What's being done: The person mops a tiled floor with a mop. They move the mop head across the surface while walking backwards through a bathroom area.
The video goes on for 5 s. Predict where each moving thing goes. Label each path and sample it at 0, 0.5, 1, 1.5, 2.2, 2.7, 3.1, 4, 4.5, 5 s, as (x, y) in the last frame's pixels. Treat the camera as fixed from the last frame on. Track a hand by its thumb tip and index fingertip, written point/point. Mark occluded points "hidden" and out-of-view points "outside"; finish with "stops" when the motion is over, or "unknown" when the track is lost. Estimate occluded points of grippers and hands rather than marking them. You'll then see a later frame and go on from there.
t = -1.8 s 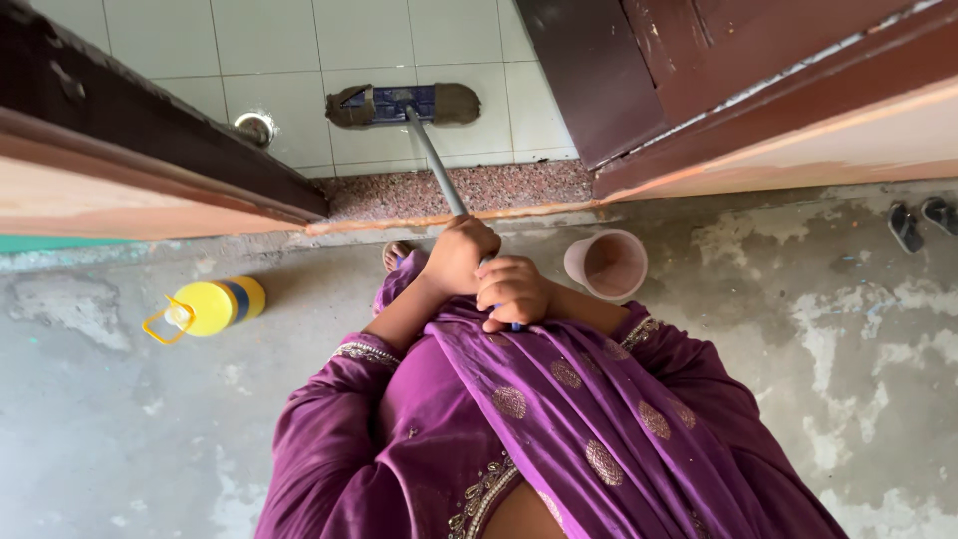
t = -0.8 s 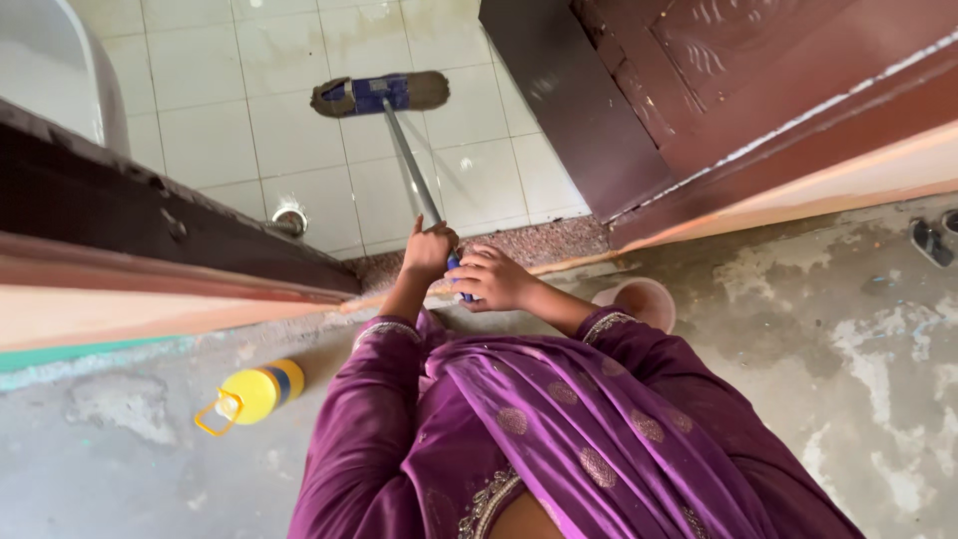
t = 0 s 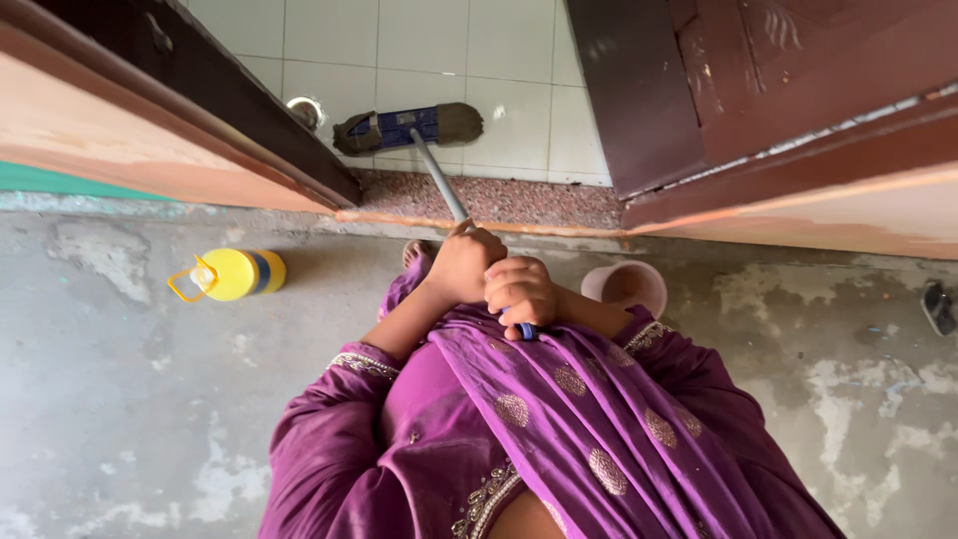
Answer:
flat mop with grey handle and blue head: (433, 168) outside outside (476, 154) (444, 13) (456, 46) (488, 204) (538, 99) (545, 105) (579, 263)
left hand: (503, 279)/(492, 269) (404, 105)/(408, 96) (420, 150)/(418, 102) (510, 269)/(521, 238) (469, 147)/(479, 125) (462, 190)/(473, 173) (496, 320)/(512, 302) (537, 213)/(537, 213) (513, 229)/(523, 222) (583, 353)/(582, 343)
right hand: (504, 338)/(505, 315) (385, 133)/(391, 123) (424, 141)/(425, 129) (508, 283)/(511, 277) (442, 136)/(445, 136) (450, 202)/(454, 196) (484, 353)/(485, 353) (514, 229)/(511, 216) (513, 251)/(510, 237) (578, 391)/(580, 391)

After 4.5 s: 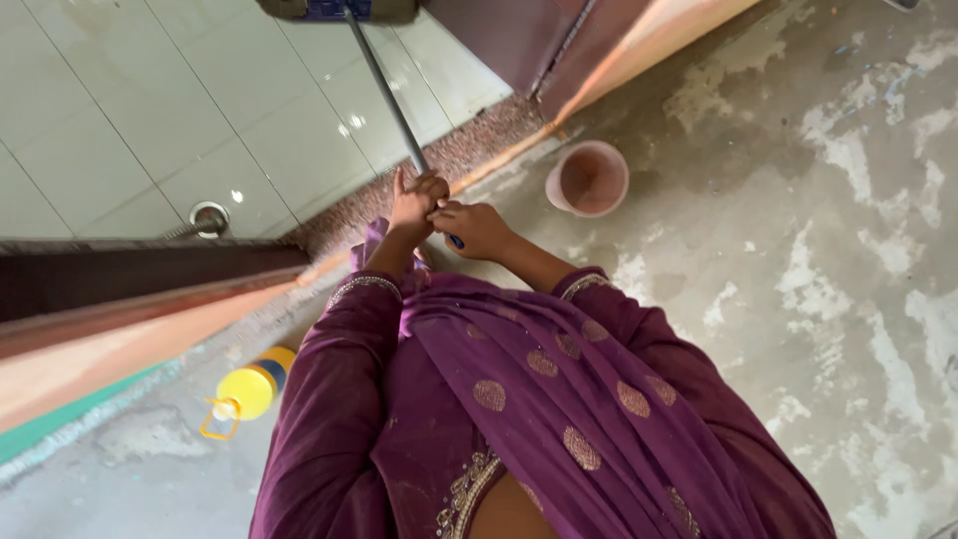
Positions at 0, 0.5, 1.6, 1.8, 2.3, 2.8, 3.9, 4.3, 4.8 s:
flat mop with grey handle and blue head: (383, 87) (494, 220) (366, 63) (369, 83) (431, 219) (358, 197) (334, 169) (359, 212) (186, 130)
left hand: (440, 211)/(444, 199) (558, 287)/(552, 278) (423, 189)/(425, 183) (429, 213)/(435, 209) (525, 269)/(513, 258) (490, 269)/(470, 259) (433, 223)/(421, 218) (480, 241)/(463, 241) (331, 194)/(324, 184)
right hand: (446, 236)/(435, 226) (564, 331)/(565, 330) (425, 221)/(426, 220) (431, 262)/(436, 252) (532, 319)/(532, 320) (479, 318)/(486, 306) (450, 274)/(445, 255) (493, 290)/(496, 278) (316, 230)/(314, 221)

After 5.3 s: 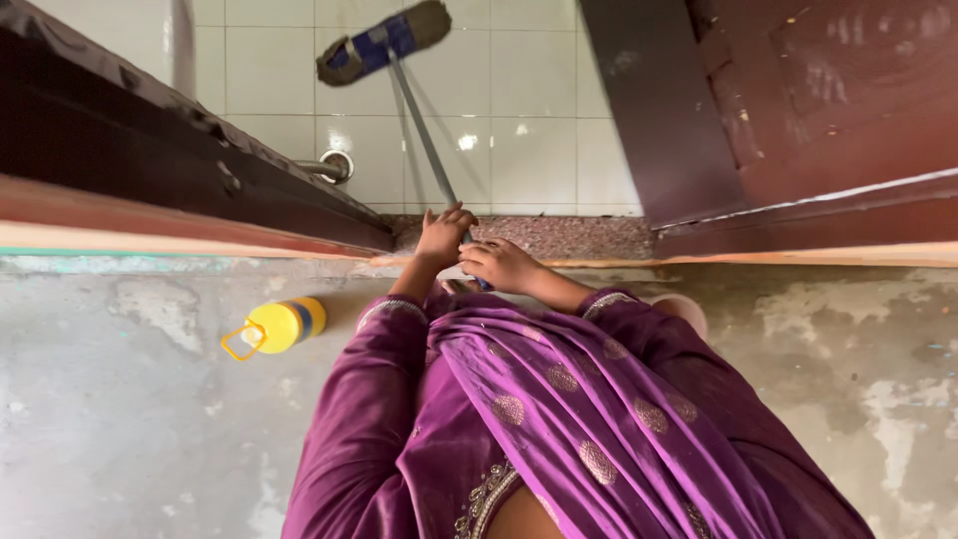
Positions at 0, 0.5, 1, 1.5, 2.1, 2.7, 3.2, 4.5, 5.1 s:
flat mop with grey handle and blue head: (418, 117) (511, 255) (460, 196) (399, 68) (476, 245) (525, 285) (518, 106) (600, 299) (526, 95)
left hand: (465, 246)/(473, 225) (575, 333)/(572, 301) (531, 298)/(529, 282) (439, 209)/(450, 171) (509, 346)/(515, 326) (551, 407)/(553, 393) (511, 237)/(513, 238) (642, 400)/(631, 387) (510, 217)/(523, 203)
right hand: (467, 276)/(465, 269) (573, 389)/(578, 375) (521, 346)/(533, 339) (447, 226)/(448, 220) (499, 394)/(504, 395) (524, 457)/(540, 451) (490, 285)/(499, 269) (654, 479)/(656, 460) (508, 261)/(510, 247)

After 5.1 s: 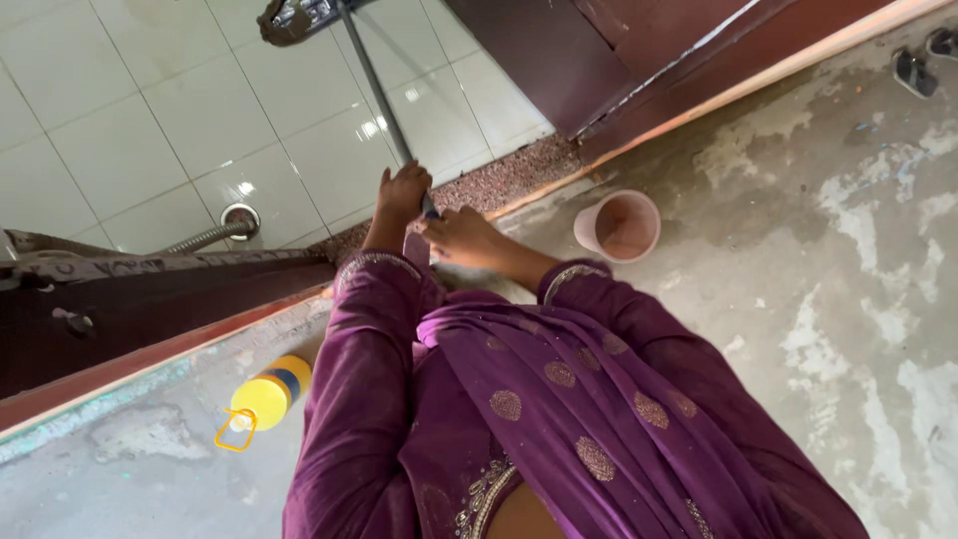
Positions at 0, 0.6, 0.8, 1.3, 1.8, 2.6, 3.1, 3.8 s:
flat mop with grey handle and blue head: (373, 78) (465, 228) (500, 284) (407, 207) (288, 103) (431, 284) (329, 218) (277, 169)
left hand: (423, 202)/(428, 183) (535, 286)/(519, 283) (563, 321)/(551, 313) (504, 266)/(491, 266) (374, 211)/(379, 197) (530, 308)/(517, 302) (454, 263)/(441, 259) (393, 235)/(377, 212)
right hand: (437, 249)/(433, 234) (555, 357)/(556, 338) (603, 390)/(605, 373) (523, 324)/(525, 315) (406, 264)/(386, 245) (592, 371)/(580, 352) (480, 317)/(478, 306) (409, 280)/(403, 277)

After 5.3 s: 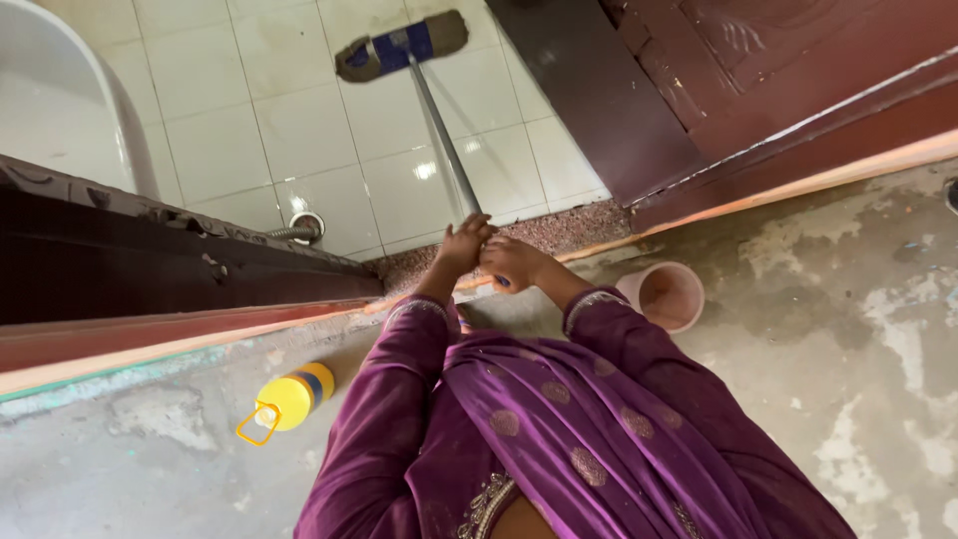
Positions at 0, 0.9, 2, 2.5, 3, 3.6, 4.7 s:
flat mop with grey handle and blue head: (439, 123) (586, 344) (526, 178) (607, 302) (579, 254) (504, 147) (558, 254)
left hand: (482, 249)/(495, 226) (619, 428)/(620, 416) (529, 293)/(524, 281) (588, 363)/(582, 360) (577, 342)/(561, 335) (502, 268)/(502, 266) (602, 351)/(590, 339)
right hand: (496, 282)/(491, 274) (643, 498)/(651, 496) (523, 340)/(527, 332) (593, 455)/(615, 446) (568, 406)/(587, 400) (495, 310)/(490, 297) (617, 407)/(619, 389)

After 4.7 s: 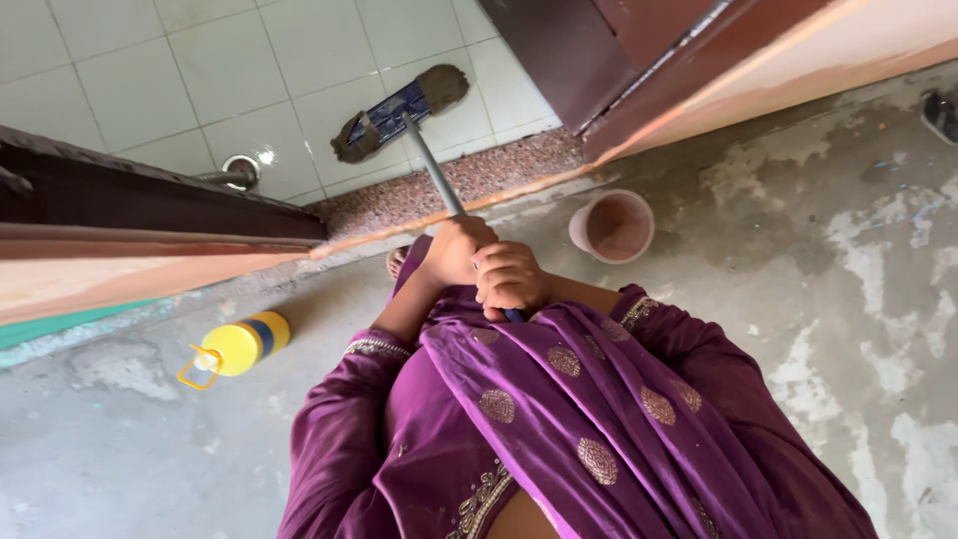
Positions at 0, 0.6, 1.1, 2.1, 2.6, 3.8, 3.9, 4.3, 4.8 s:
flat mop with grey handle and blue head: (430, 160) (342, 27) (374, 135) (259, 64) (252, 49) (206, 67) (183, 47) (216, 73) (335, 206)
left hand: (497, 267)/(485, 255) (395, 161)/(397, 156) (446, 230)/(435, 220) (365, 169)/(367, 142) (347, 172)/(347, 154) (334, 152)/(328, 138) (307, 146)/(302, 128) (336, 182)/(329, 146) (422, 294)/(425, 266)
right hand: (481, 315)/(493, 299) (386, 209)/(383, 182) (444, 276)/(448, 265) (358, 178)/(362, 176) (354, 202)/(349, 192) (307, 162)/(302, 164) (286, 168)/(284, 157) (333, 202)/(335, 197) (407, 334)/(414, 334)

